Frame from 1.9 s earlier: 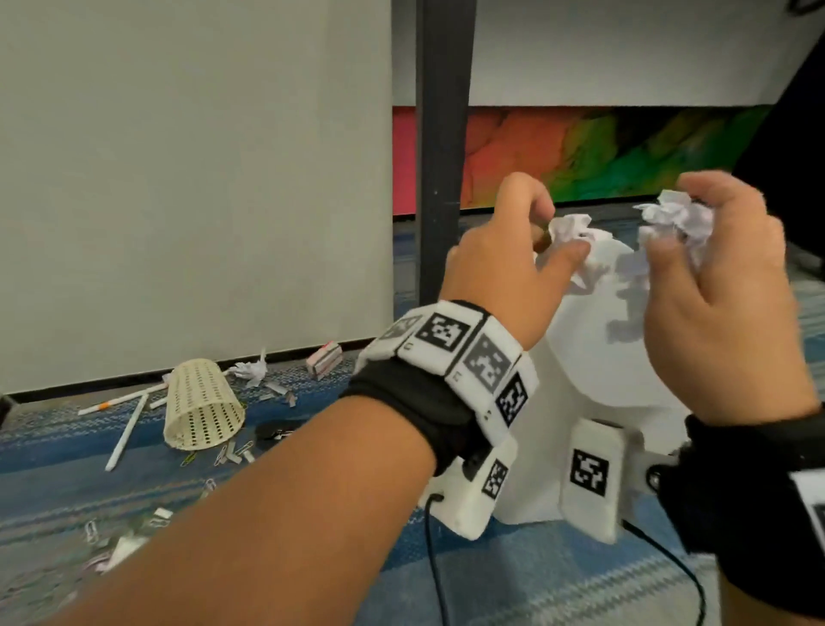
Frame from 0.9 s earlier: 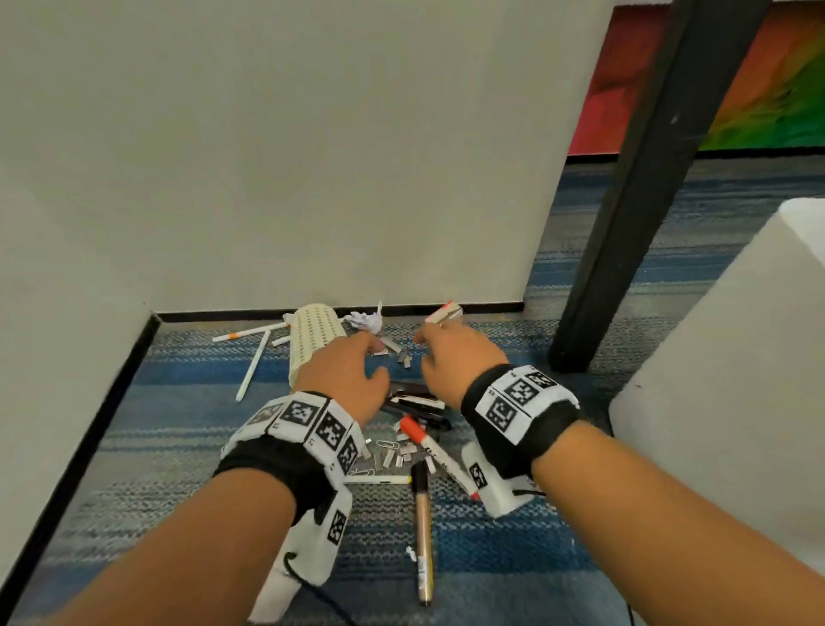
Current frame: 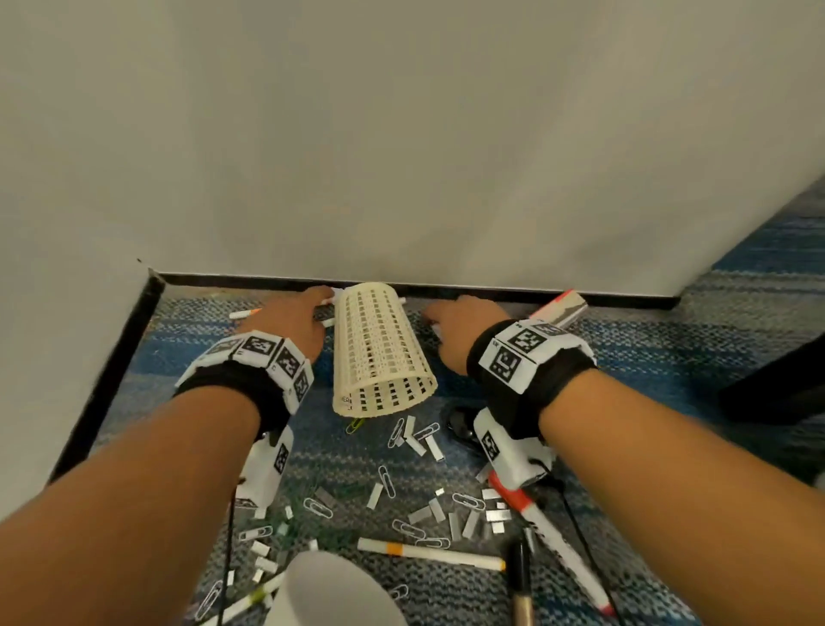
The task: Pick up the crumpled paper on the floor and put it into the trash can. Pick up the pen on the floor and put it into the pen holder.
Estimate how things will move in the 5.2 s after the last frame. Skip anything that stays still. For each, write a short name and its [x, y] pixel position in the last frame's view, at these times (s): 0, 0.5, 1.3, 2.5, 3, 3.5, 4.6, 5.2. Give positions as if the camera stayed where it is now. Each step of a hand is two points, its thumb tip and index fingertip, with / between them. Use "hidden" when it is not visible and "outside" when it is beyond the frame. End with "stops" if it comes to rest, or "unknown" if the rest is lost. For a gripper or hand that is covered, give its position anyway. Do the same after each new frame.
crumpled white paper: [335, 296] [319, 285] outside hidden hidden hidden hidden hidden
cream perforated pen holder: [379, 350] [379, 350] [379, 350] [379, 350] [379, 350] [379, 350] [379, 350] [281, 401]
white cup: [331, 594] [331, 594] [331, 594] [331, 594] outside outside outside outside
left hand: [320, 315]/[332, 289] [313, 304]/[301, 305] unknown

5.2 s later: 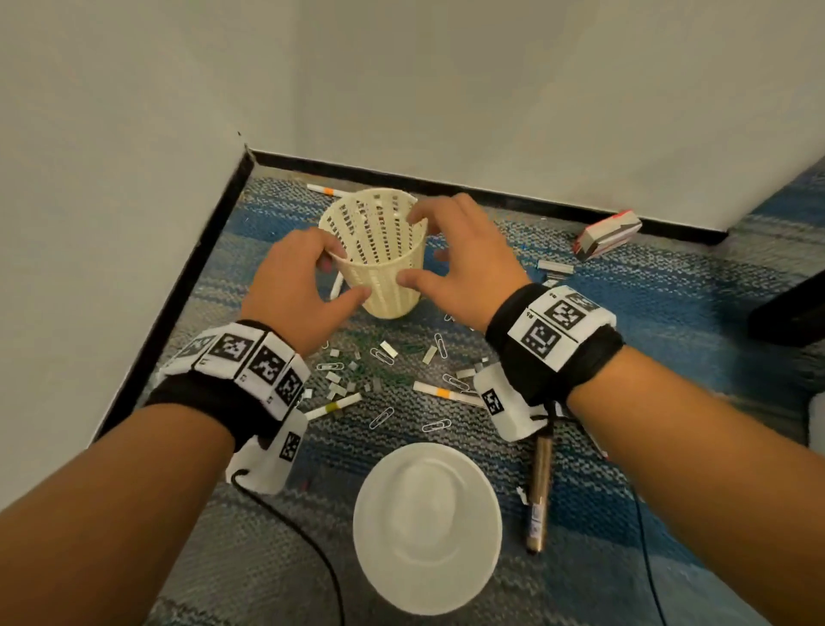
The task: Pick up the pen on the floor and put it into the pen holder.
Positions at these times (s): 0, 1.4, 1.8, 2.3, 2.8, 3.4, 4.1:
cream perforated pen holder: [378, 250] [529, 422] [502, 461] [466, 502] stops
white cup: [427, 527] [458, 516] [373, 451] [305, 498] [281, 518] stops
white pen with yellow band: [447, 394] [447, 394] [447, 394] [447, 394] [447, 394] [529, 371] [568, 414]
white pen with green band: [331, 407] [331, 407] [331, 407] [331, 407] [331, 407] [352, 400] [366, 401]
left hand: [365, 287]/[339, 255] outside/[458, 416] [395, 546]/[370, 389] [323, 625]/[315, 428] [368, 348]/[369, 344] [339, 413]/[325, 397] [359, 405]/[361, 362]
right hand: [400, 280]/[407, 222] [518, 493]/[578, 357] [499, 545]/[543, 402] [477, 587]/[510, 441] [509, 420]/[512, 391] [539, 379]/[542, 366] [571, 395]/[557, 367]

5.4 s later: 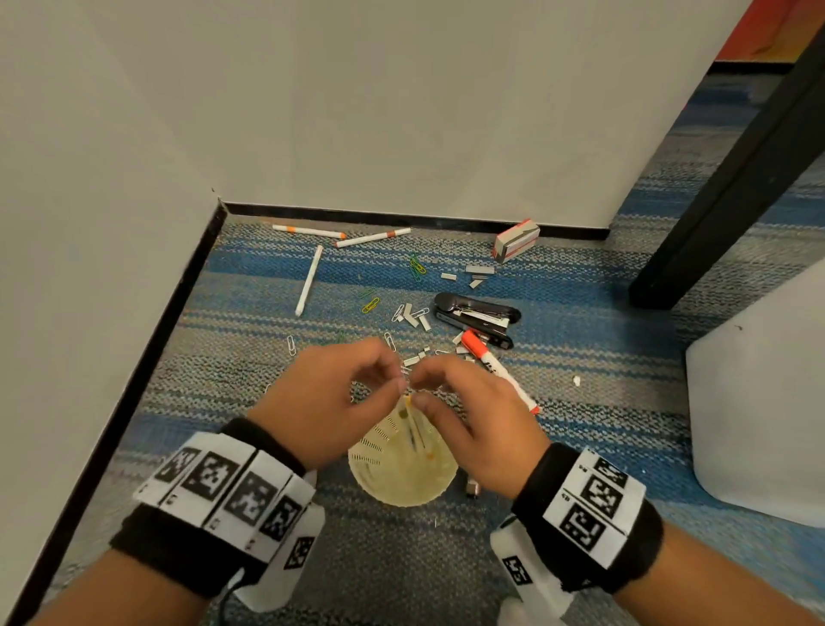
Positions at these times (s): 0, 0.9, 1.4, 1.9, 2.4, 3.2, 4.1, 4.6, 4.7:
white pen with pale blue band: [308, 280] [312, 272] [322, 234] [389, 403] [418, 450] [418, 450] [418, 450] hidden hidden
white pen with brown band: [374, 236] [361, 242] [438, 245] [426, 421] [420, 439] stops
white pen with orange band: [308, 231] [308, 231] [308, 231] [308, 231] [308, 231] [314, 226] [367, 312] [434, 499] [434, 499]
white marker with red cap: [499, 370] [499, 370] [499, 370] [499, 370] [497, 363] [495, 354] [480, 335] [439, 470] [439, 470]
left hand: [408, 389]/[402, 385] [308, 300]/[300, 283] [323, 284]/[317, 214] [416, 455]/[420, 428] [367, 308]/[362, 313] [329, 247]/[340, 226] [359, 271]/[372, 248] [400, 430]/[412, 392] [403, 426]/[407, 387]
right hand: [416, 396]/[409, 381] [380, 263]/[367, 230] [433, 260]/[437, 163] [416, 422]/[387, 358] [421, 324]/[401, 313] [502, 381]/[476, 324] [469, 339]/[516, 271] [442, 411]/[421, 390] [488, 389]/[457, 381]

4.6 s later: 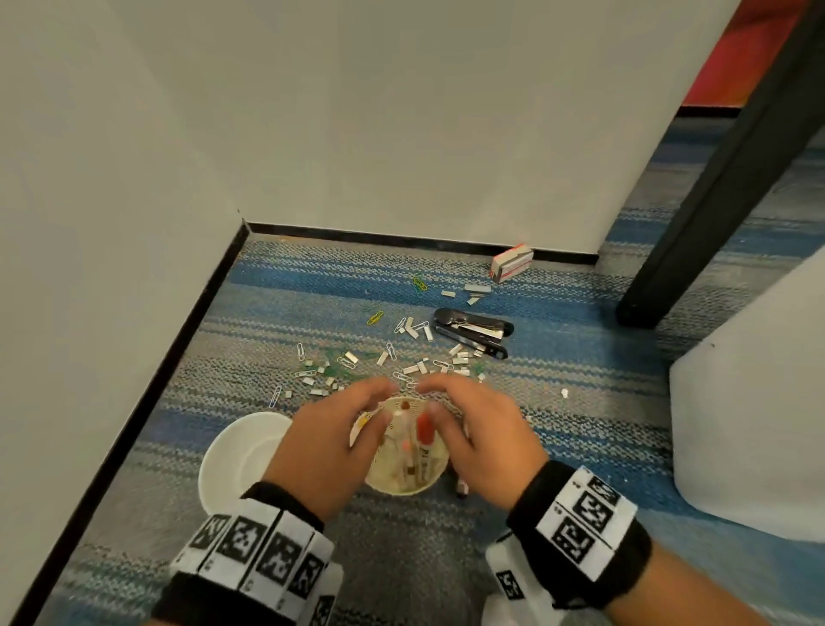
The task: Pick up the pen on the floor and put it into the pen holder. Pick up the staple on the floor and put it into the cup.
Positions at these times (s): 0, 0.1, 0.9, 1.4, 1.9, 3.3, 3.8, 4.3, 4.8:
cream perforated pen holder: [404, 447] [404, 447] [418, 445] [423, 428] outside hidden hidden hidden hidden
gold marker with black cap: [462, 487] [462, 487] [457, 374] [423, 439] [423, 439] [423, 439] hidden hidden hidden
left hand: [392, 415]/[404, 385] [394, 411]/[401, 382] [439, 491]/[396, 373] [441, 481]/[407, 369] unknown
right hand: [430, 403]/[413, 385] [475, 390]/[447, 382] [448, 384]/[485, 313] [453, 454]/[437, 356] unknown

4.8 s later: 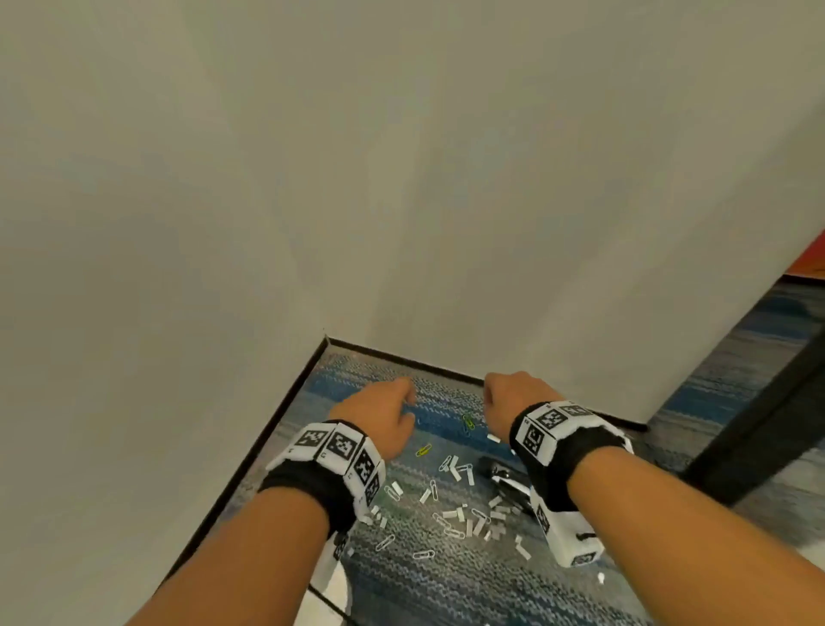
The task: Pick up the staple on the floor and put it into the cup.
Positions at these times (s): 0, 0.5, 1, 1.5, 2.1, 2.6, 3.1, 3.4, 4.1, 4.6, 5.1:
small bunch of staple strips: hidden hidden hidden hidden hidden [461, 530] [463, 516] [456, 523] [439, 535] [436, 569] [432, 610]
left hand: [414, 408]/[416, 398] [442, 594]/[449, 593] [466, 534]/[469, 516] [461, 525]/[461, 519] [466, 522]/[468, 518] [471, 533]/[466, 528] [467, 518]/[464, 507] [465, 519]/[463, 522] [450, 548]/[449, 542] [340, 528]/[338, 556] [304, 579]/[313, 542]
right hand: [493, 399]/[489, 399] [505, 576]/[485, 565] [547, 584]/[551, 564] [519, 538]/[520, 536] [535, 529]/[532, 526] [527, 522]/[530, 525] [501, 519]/[509, 525] [502, 526]/[506, 524] [493, 530]/[500, 525] [398, 529]/[387, 545] [321, 578]/[287, 553]

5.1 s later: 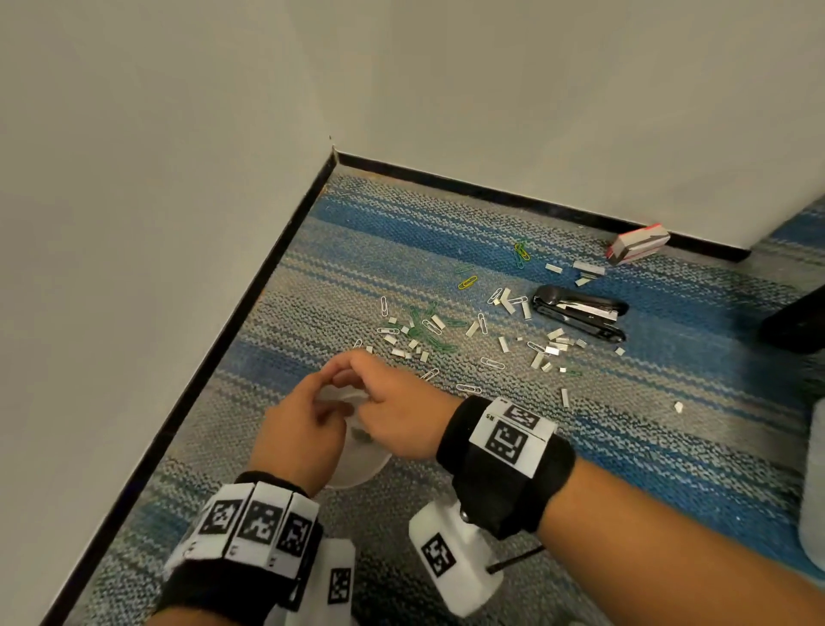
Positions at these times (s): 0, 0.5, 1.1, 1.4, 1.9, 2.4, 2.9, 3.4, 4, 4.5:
white cup: [352, 448] [370, 414] [528, 467] [508, 474] stops
small bunch of staple strips: [505, 436] [509, 483] [509, 483] [509, 483] [509, 483] [509, 483] [509, 483] [509, 483] hidden hidden
small bunch of staple strips: hidden hidden hidden hidden hidden [386, 341] [400, 348] [432, 390] [486, 462] [486, 462]
small bunch of staple strips: hidden hidden hidden hidden [546, 370] [539, 366] [546, 370] [531, 408] [506, 473] [506, 473]
left hand: [343, 408]/[348, 371] [397, 468]/[360, 355] [560, 539]/[531, 398] [422, 378]/[425, 377] [402, 391]/[396, 375] [396, 352]/[404, 357] [410, 348]/[405, 359] [470, 381]/[489, 387] [495, 417]/[510, 414] [431, 360]/[419, 352]
right hand: [368, 404]/[321, 377] [379, 453]/[367, 374] [520, 510]/[523, 406] [573, 420]/[557, 394] [567, 375]/[553, 375] [540, 367]/[536, 361] [549, 371]/[558, 367] [580, 377]/[579, 373] [558, 403]/[541, 393] [558, 376]/[553, 373]

